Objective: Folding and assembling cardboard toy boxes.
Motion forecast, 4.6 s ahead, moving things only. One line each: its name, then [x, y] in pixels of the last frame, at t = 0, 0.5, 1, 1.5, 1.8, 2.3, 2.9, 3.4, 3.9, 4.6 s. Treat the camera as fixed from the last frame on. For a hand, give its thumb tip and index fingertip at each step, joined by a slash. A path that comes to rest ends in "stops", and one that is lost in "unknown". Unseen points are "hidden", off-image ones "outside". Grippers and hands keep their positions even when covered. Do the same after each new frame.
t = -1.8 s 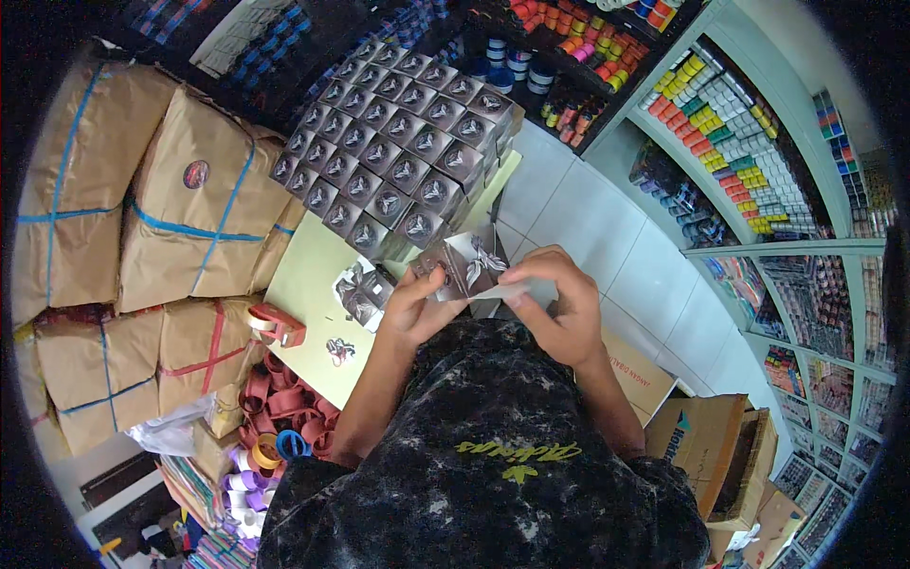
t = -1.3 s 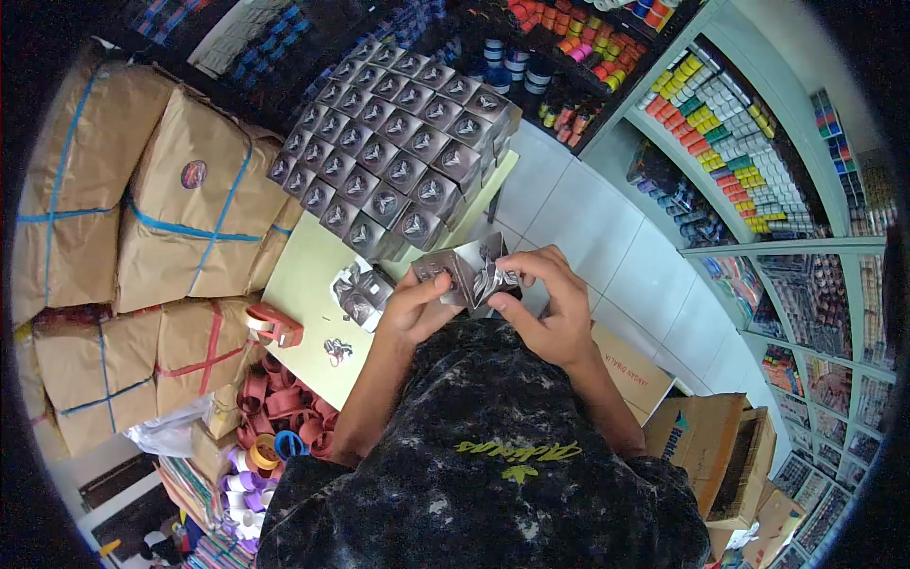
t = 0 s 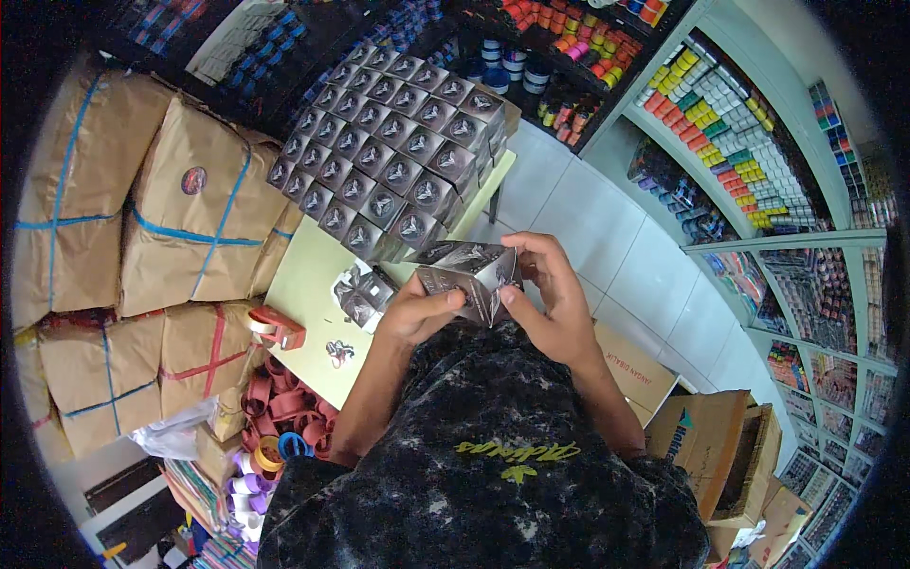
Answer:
small silver-brown printed cardboard toy box: [472, 277] [511, 259] [510, 263] [506, 257] [507, 257] [507, 262] [543, 225] [492, 228] [476, 242] [480, 255]
left hand: [453, 296]/[472, 259] [420, 247]/[438, 229] [480, 267]/[488, 224] [483, 255]/[491, 221] [459, 239]/[459, 226] [447, 253]/[446, 243] [316, 300]/[314, 294] [309, 336]/[308, 337] [321, 307]/[323, 305] [460, 259]/[472, 228]
right hand: [500, 295]/[507, 240] [551, 257]/[544, 213] [549, 255]/[520, 224] [540, 249]/[509, 222] [545, 248]/[515, 222] [539, 249]/[510, 224] [578, 221]/[548, 199] [526, 215]/[494, 199] [508, 225]/[474, 213] [517, 244]/[495, 218]

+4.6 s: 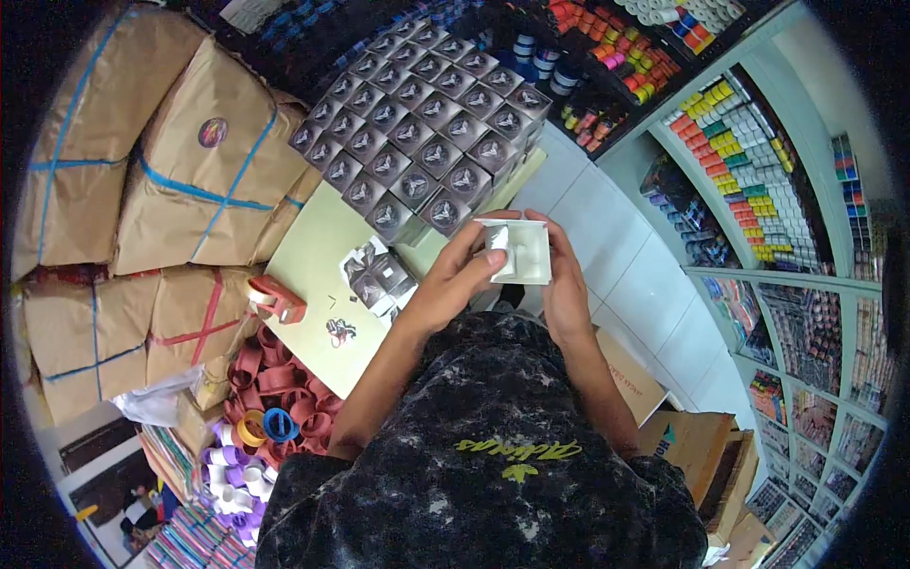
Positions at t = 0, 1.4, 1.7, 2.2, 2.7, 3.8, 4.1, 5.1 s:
small silver-brown printed cardboard toy box: [516, 252] [551, 227] [550, 212] [554, 199] [554, 207] [509, 240] [508, 241] [520, 261]
left hand: [502, 254]/[513, 223] [549, 224]/[541, 205] [555, 227]/[546, 185] [559, 222]/[548, 176] [559, 231]/[544, 189] [517, 260]/[504, 196] [519, 278]/[504, 196] [529, 307]/[522, 220]
right hand: [553, 246]/[532, 216] [566, 231]/[577, 212] [573, 213]/[582, 192] [605, 188]/[609, 175] [606, 196]/[606, 189] [524, 270]/[527, 241] [542, 257]/[549, 222] [528, 291]/[549, 239]

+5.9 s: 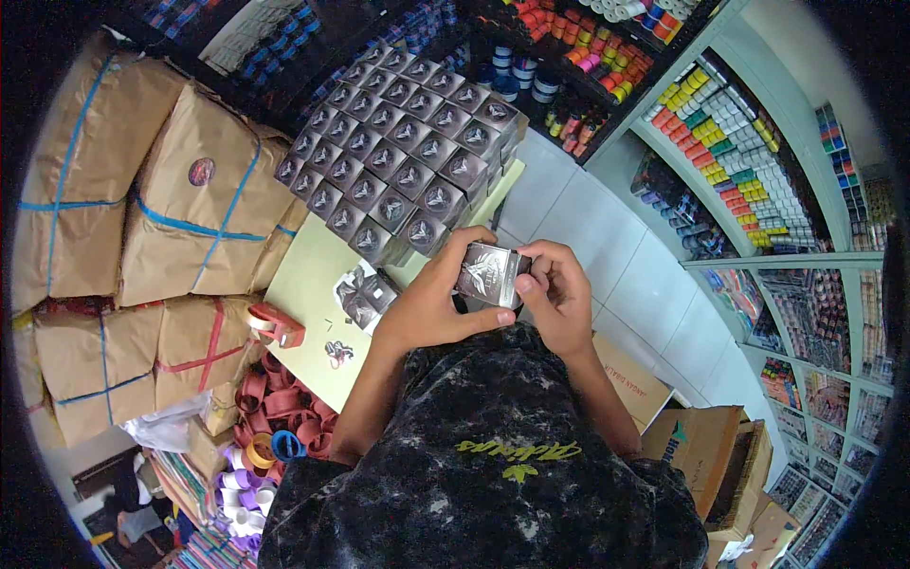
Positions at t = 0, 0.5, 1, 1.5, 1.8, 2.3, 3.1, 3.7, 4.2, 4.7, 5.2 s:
small silver-brown printed cardboard toy box: [491, 275] [487, 277] [485, 279] [486, 257] [492, 261] [501, 274] [501, 283] [473, 284] [430, 301] [429, 288] [429, 276]
left hand: [508, 321]/[493, 234] [504, 317]/[489, 237] [493, 318]/[491, 238] [501, 298]/[463, 221] [496, 306]/[480, 222] [504, 316]/[499, 234] [507, 324]/[499, 252] [471, 311]/[457, 253] [420, 306]/[412, 284] [418, 285]/[414, 289] [421, 282]/[421, 290]
right hand: [515, 281]/[523, 252] [510, 285]/[518, 255] [504, 294]/[501, 259] [504, 289]/[507, 250] [512, 299]/[526, 225] [514, 313]/[522, 236] [514, 316]/[520, 249] [493, 304]/[495, 245] [452, 309]/[454, 268] [448, 295]/[449, 282] [443, 276]/[444, 269]

